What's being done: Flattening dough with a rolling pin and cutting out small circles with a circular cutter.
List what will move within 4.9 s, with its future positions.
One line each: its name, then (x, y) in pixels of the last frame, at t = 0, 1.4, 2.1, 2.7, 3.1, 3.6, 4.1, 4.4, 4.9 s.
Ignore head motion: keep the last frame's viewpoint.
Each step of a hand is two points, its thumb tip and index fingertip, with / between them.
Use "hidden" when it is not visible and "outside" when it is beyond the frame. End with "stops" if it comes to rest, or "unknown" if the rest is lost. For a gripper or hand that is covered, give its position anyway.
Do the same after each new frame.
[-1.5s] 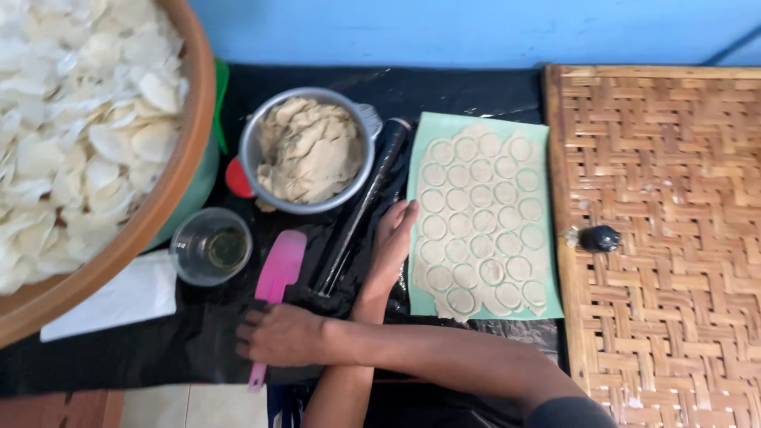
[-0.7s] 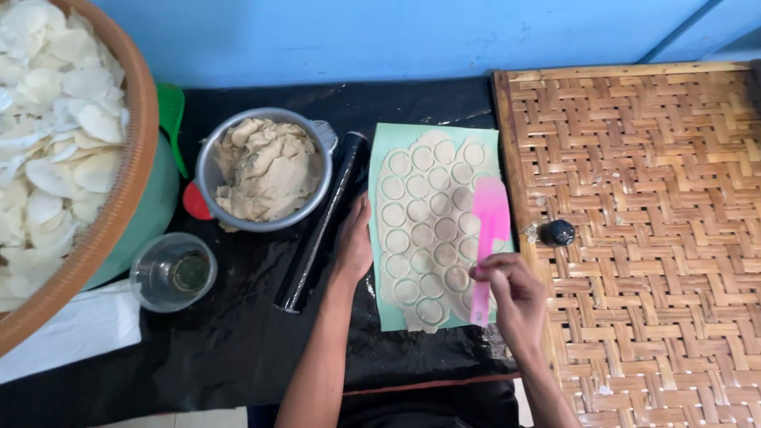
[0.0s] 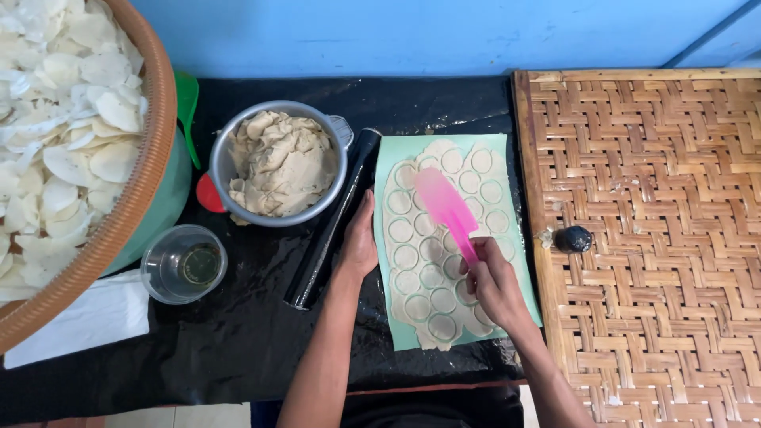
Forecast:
pink spatula: (453, 214) (446, 205) (575, 135) (564, 114) (575, 112) (582, 116) (537, 201) (532, 203) (524, 203)
small dough circle: (407, 176) (410, 175) (551, 99) (538, 85) (539, 93) stops
left hand: (368, 193)/(392, 181) (374, 197)/(390, 183) (376, 199)/(393, 185) (373, 200)/(388, 186) (373, 203)/(388, 191) (383, 187)/(398, 180) (380, 176)/(401, 172) stops
right hand: (475, 262)/(465, 248) (463, 241)/(462, 223) (586, 167)/(586, 162) (577, 138)/(577, 135) (586, 138)/(591, 128) (584, 167)/(598, 136) (544, 237)/(553, 223) (541, 238)/(547, 225) (536, 236)/(541, 226)

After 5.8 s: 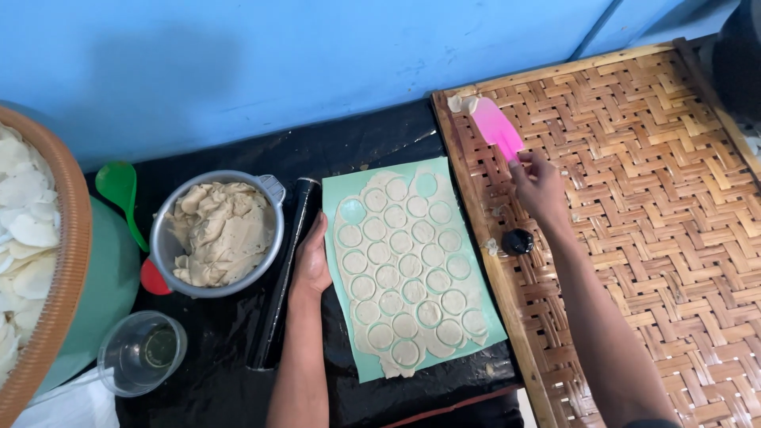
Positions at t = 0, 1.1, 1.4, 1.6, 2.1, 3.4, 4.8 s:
pink spatula: (501, 133) (497, 122) (503, 117) (479, 144) (452, 215) (456, 226) (497, 122)
small dough circle: (417, 206) (417, 206) (417, 206) (417, 206) (417, 206) (417, 206) (468, 99)
right hand: (512, 163)/(513, 158) (504, 145)/(514, 141) (513, 145)/(521, 134) (498, 176)/(503, 162) (474, 250)/(477, 233) (475, 253)/(481, 239) (508, 146)/(511, 144)

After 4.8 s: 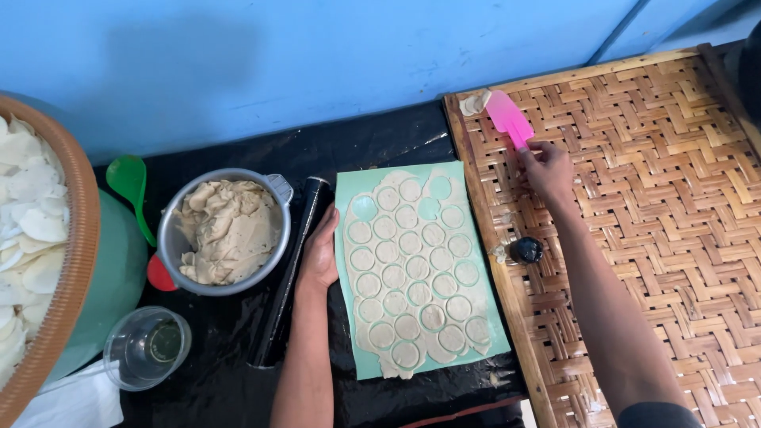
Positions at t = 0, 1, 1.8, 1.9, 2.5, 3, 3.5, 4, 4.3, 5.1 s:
pink spatula: (511, 124) (445, 204) (453, 213) (454, 212) (444, 203) (519, 126) (520, 126) (534, 124) (505, 162) (425, 217)
small dough circle: (409, 189) (409, 189) (409, 189) (409, 189) (407, 177) (494, 100) (491, 102) (484, 99) stops
right hand: (522, 149)/(525, 146) (462, 238)/(468, 225) (470, 243)/(476, 232) (473, 242)/(479, 230) (469, 239)/(464, 235) (530, 154)/(536, 151) (529, 151)/(537, 148) (547, 155)/(554, 145) (523, 197)/(530, 182) (444, 250)/(450, 234)

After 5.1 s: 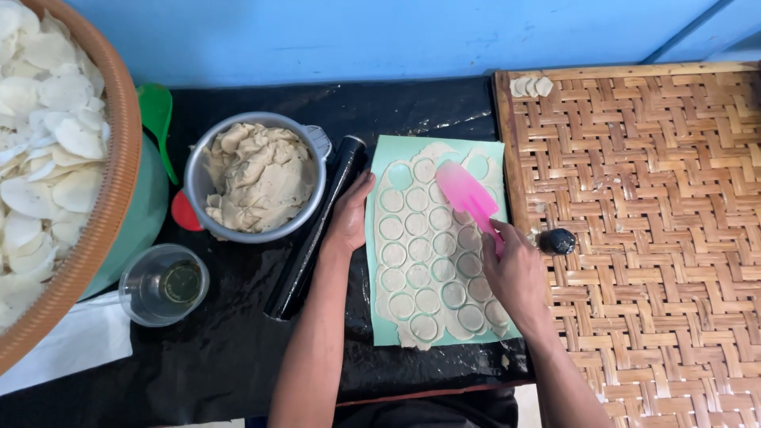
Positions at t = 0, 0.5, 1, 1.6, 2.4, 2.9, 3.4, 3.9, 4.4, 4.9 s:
pink spatula: (472, 200) (466, 199) (474, 184) (578, 115) (579, 121) (593, 110) (484, 195) (492, 213) (485, 214) (488, 196)
small dough circle: (424, 171) (424, 171) (440, 153) (562, 84) stops
small dough circle: (438, 193) (438, 193) (438, 193) (438, 193) (438, 193) (438, 193) (438, 193) (438, 193) (438, 193) (452, 164)
right hand: (487, 236)/(494, 221) (483, 236)/(489, 227) (493, 224)/(491, 218) (580, 145)/(588, 146) (581, 149)/(589, 149) (603, 143)/(605, 127) (506, 234)/(511, 217) (509, 250)/(516, 234) (502, 249)/(510, 236) (515, 235)/(506, 229)

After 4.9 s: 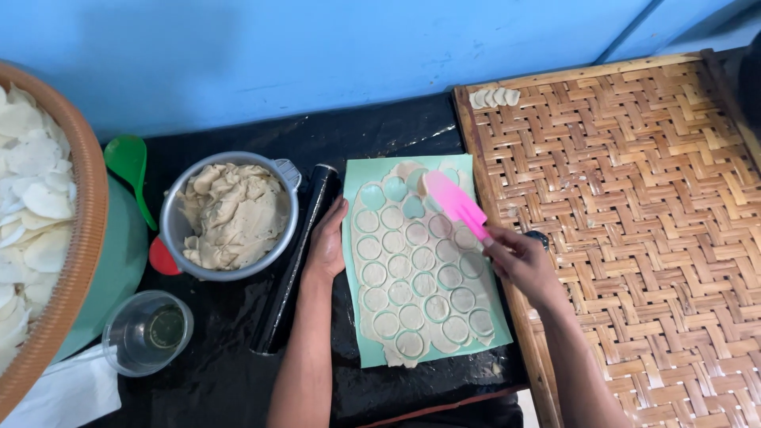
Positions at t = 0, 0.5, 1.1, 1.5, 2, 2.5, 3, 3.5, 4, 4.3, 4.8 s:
pink spatula: (458, 207) (506, 158) (538, 139) (536, 127) (533, 127) (557, 119) (543, 107) (545, 111) (556, 119) (521, 138) (499, 217)
green mat with rolled dough sheet: (422, 258) (422, 256) (421, 257) (422, 259) (422, 259) (421, 258) (422, 254) (422, 255) (419, 256) (419, 254) (409, 240)
small dough circle: (419, 181) (479, 119) (519, 89) (519, 88) (515, 94) (521, 98) (520, 96) stops
left hand: (344, 202)/(359, 185) (345, 200)/(360, 185) (345, 199)/(361, 185) (344, 201)/(361, 188) (345, 200)/(361, 188) (347, 205)/(359, 189) (348, 214)/(359, 192) (349, 212)/(358, 194) (352, 214)/(358, 197) (340, 212)/(345, 200) (339, 215)/(335, 187)
right hand: (488, 242)/(480, 236) (530, 188)/(519, 184) (551, 159)/(537, 161) (547, 143)/(539, 147) (545, 144)/(535, 144) (561, 146)/(568, 139) (551, 139)/(557, 125) (553, 143)/(559, 129) (564, 150)/(569, 138) (534, 182)/(540, 165) (515, 251)/(520, 233)

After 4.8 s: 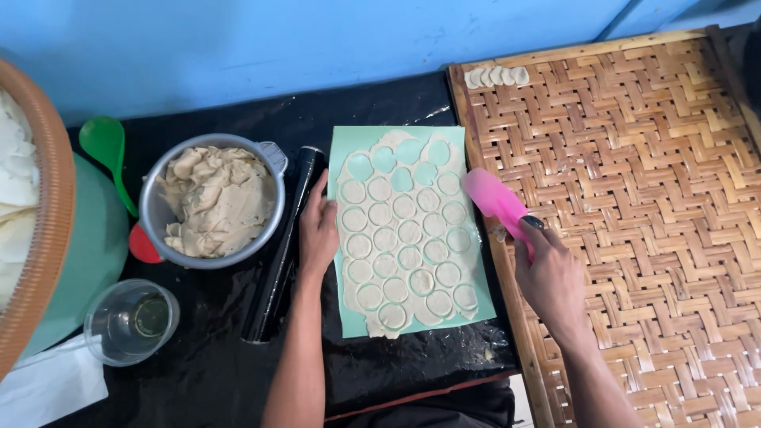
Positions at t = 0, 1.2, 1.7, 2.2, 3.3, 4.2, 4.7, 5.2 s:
pink spatula: (502, 206) (520, 150) (560, 89) (570, 90) (463, 158) (398, 195) (392, 195) (556, 102)
green mat with rolled dough sheet: (408, 229) (409, 231) (412, 229) (412, 228) (411, 206) (405, 214) (409, 215) (413, 221)
small dough circle: (448, 183) (485, 118) (538, 58) (537, 65) (531, 67) stops
small dough circle: (353, 191) (353, 191) (353, 191) (353, 191) (353, 191) (353, 191) (338, 174) (540, 67)
left hand: (335, 204)/(330, 175) (329, 205)/(329, 179) (331, 204)/(331, 178) (331, 204)/(331, 179) (333, 186)/(330, 166) (329, 191)/(331, 173) (330, 192)/(333, 175) (335, 195)/(337, 179)
right hand: (518, 241)/(523, 222) (539, 188)/(538, 179) (565, 120)/(570, 117) (573, 120)/(582, 112) (483, 193)/(487, 177) (421, 229)/(423, 211) (424, 227)/(418, 220) (561, 137)/(564, 133)

